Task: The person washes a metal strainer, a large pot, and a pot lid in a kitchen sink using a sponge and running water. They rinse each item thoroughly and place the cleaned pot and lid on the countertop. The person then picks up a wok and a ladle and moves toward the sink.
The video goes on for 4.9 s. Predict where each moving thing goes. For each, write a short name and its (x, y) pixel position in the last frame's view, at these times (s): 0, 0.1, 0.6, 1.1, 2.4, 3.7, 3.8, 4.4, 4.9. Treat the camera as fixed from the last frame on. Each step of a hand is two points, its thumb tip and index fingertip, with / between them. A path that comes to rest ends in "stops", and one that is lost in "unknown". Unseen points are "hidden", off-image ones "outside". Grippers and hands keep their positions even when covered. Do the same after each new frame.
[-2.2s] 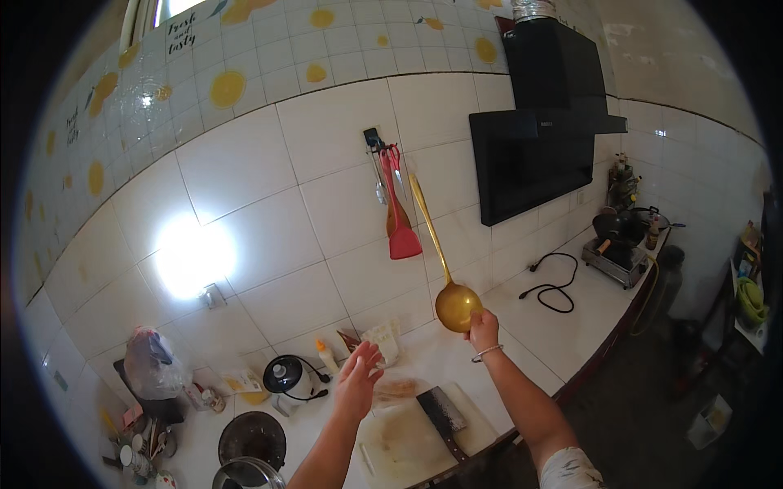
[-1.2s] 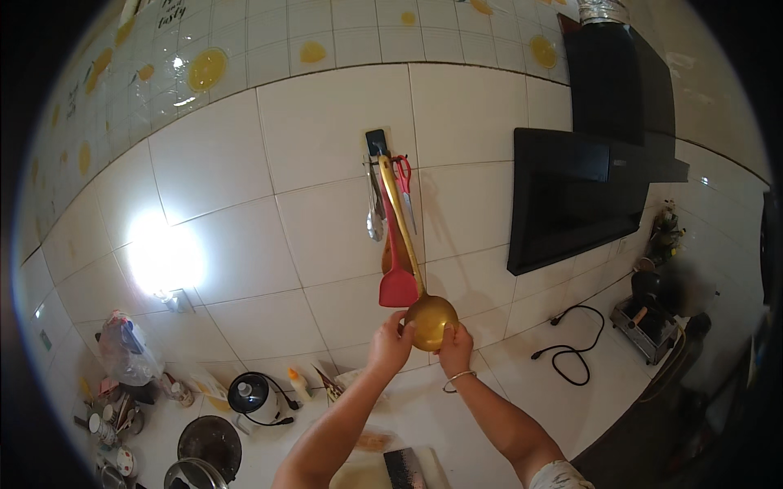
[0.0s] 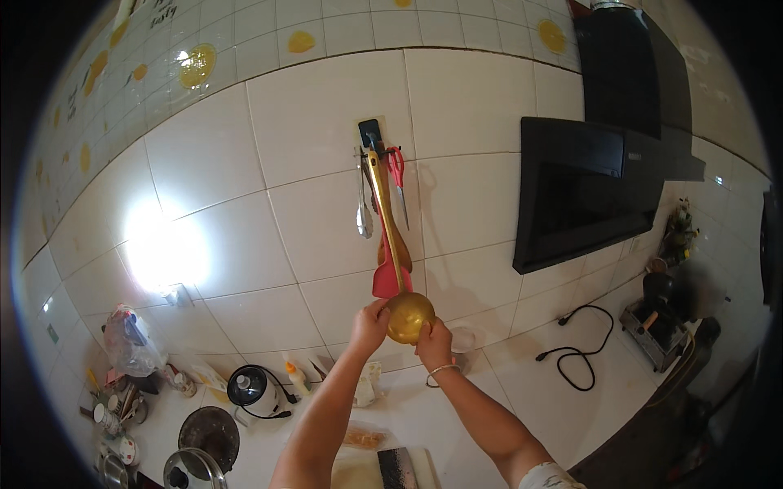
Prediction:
gold ladle: (404, 293) (401, 294) (398, 287) (337, 375) hidden hidden hidden hidden hidden
left hand: (387, 310)/(391, 304) (386, 309)/(388, 304) (363, 352)/(356, 334) outside unknown
right hand: (426, 320)/(422, 327) (423, 322)/(421, 327) (423, 317)/(418, 322) outside unknown

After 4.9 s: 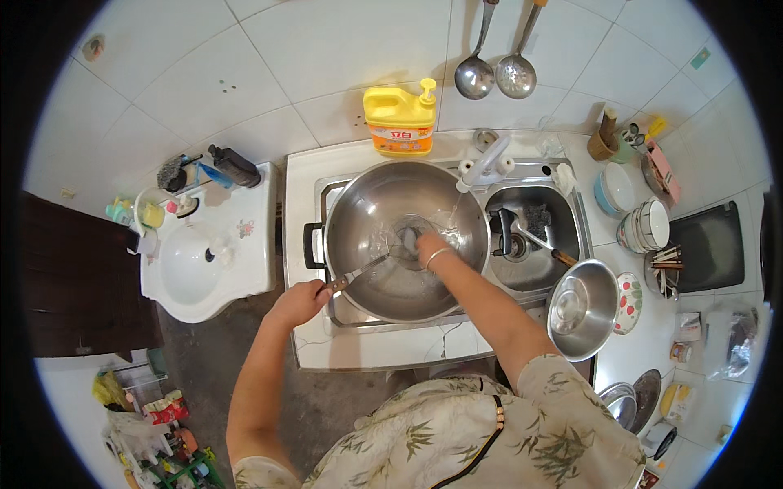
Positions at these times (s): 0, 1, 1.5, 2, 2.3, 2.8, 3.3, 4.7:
wire strainer with wooden handle: (382, 258) (365, 239) (388, 255) (386, 244) (399, 237) (402, 240) (401, 263) (366, 268)
gray scouring sponge cloth: (412, 240) (424, 239) (358, 275) (433, 257) (386, 260) (359, 262) (406, 268) (407, 242)
left hand: (330, 291)/(322, 294) (318, 272)/(306, 276) (334, 301)/(339, 296) (329, 267)/(340, 280) (327, 236)/(359, 260) (329, 228)/(361, 245) (343, 291)/(345, 297) (305, 296)/(305, 279)
right hand: (422, 251)/(419, 248) (440, 244)/(441, 241) (364, 276)/(356, 268) (429, 268)/(427, 264) (395, 270)/(389, 252) (352, 289)/(344, 276) (419, 268)/(419, 266) (412, 244)/(407, 234)

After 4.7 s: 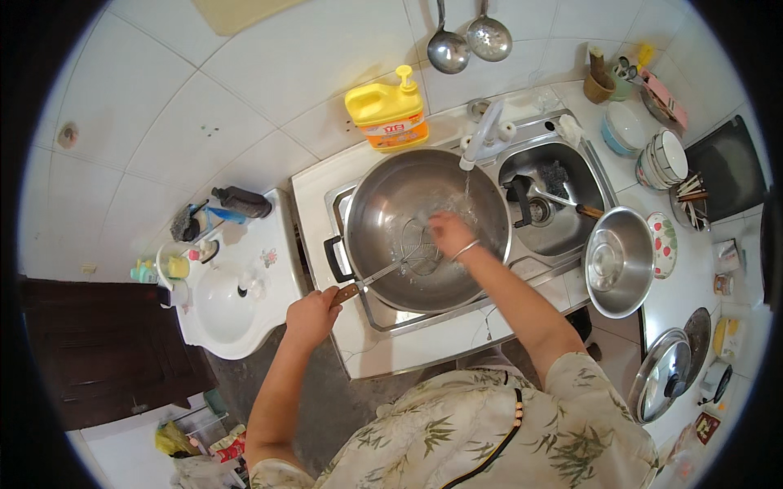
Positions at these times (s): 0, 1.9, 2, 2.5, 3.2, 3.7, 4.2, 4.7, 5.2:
wire strainer with wooden handle: (394, 267) (405, 267) (402, 266) (401, 277) (450, 229) (540, 39) (552, 33) (538, 42) (534, 27)
gray scouring sponge cloth: (429, 231) (439, 200) (466, 212) (461, 238) stops
left hand: (339, 308)/(335, 292) (365, 345)/(357, 330) (366, 347)/(358, 331) (363, 334)/(356, 318) (308, 283)/(319, 253) (385, 213)/(393, 204) (378, 251)/(382, 244) (391, 246)/(395, 240) (398, 266)/(400, 256)
right hand: (435, 231)/(428, 223) (448, 204)/(446, 201) (467, 201)/(464, 197) (497, 207)/(494, 203) (524, 180)/(519, 166) (560, 112)/(547, 115) (561, 100)/(551, 103) (548, 100)/(539, 102) (564, 120)/(550, 121)

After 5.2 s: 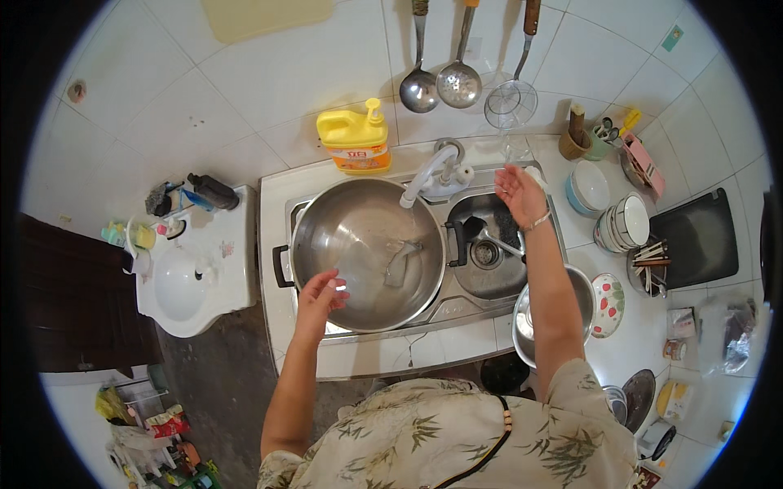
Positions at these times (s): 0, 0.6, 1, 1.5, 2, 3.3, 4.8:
gray scouring sponge cloth: (400, 263) (396, 280) (344, 265) (354, 255) (390, 270) (408, 225) (304, 243)
left hand: (330, 282)/(336, 273) (288, 276)/(274, 259) (282, 263)/(284, 255) (283, 262)/(285, 255) (284, 262)/(286, 253) (282, 270)/(282, 257) (281, 271)/(282, 259)
right hand: (520, 172)/(506, 171) (409, 283)/(406, 280) (347, 274)/(344, 269) (367, 262)/(366, 259) (395, 277)/(396, 276) (401, 243)/(405, 230) (307, 254)/(314, 252)

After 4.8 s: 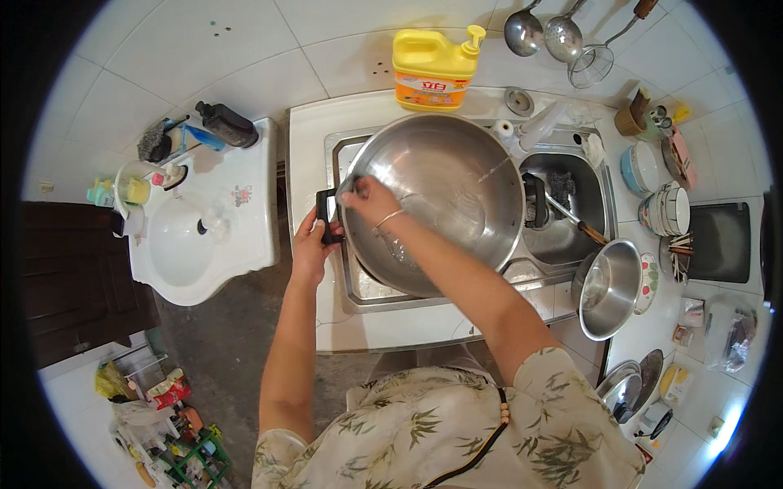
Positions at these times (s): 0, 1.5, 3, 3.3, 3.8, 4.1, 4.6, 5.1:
gray scouring sponge cloth: (350, 188) (423, 238) (361, 207) (430, 135) (414, 284) (490, 188) (481, 189) (502, 216)
left hand: (320, 223)/(320, 207) (324, 210)/(326, 199) (321, 210)/(323, 200) (323, 212)/(327, 205) (327, 209)/(332, 201) (327, 209)/(330, 200) (327, 210)/(330, 201) (328, 217)/(329, 215)
right hand: (353, 201)/(360, 199) (420, 260)/(430, 233) (358, 214)/(361, 196) (401, 138)/(423, 130) (411, 277)/(414, 272) (483, 209)/(491, 191) (487, 206)/(483, 185) (536, 184)/(524, 190)

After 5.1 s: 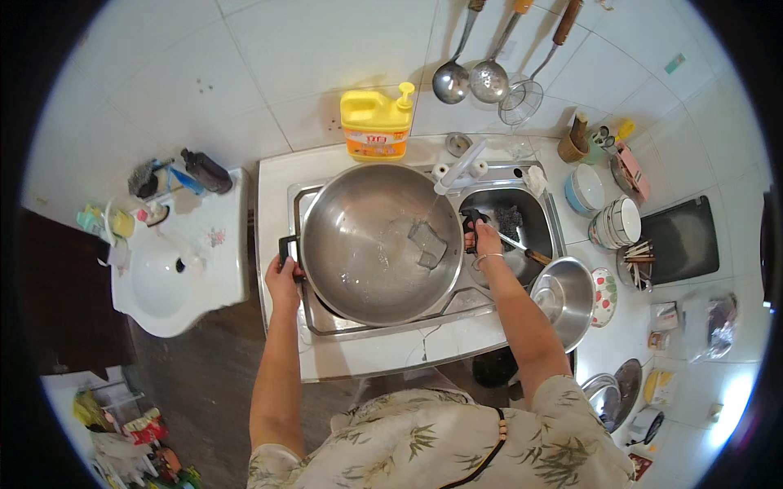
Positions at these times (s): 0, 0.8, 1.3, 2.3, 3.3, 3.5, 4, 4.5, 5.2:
gray scouring sponge cloth: (427, 244) (427, 244) (427, 244) (332, 202) (310, 237) (353, 299) (377, 189) (400, 191) (328, 296)
right hand: (479, 220)/(468, 227) (473, 220)/(472, 220) (435, 182)/(437, 168) (341, 227)/(353, 207) (322, 240)/(319, 243) (357, 312)/(366, 307) (404, 217)/(396, 200) (430, 216)/(420, 201) (339, 303)/(348, 307)

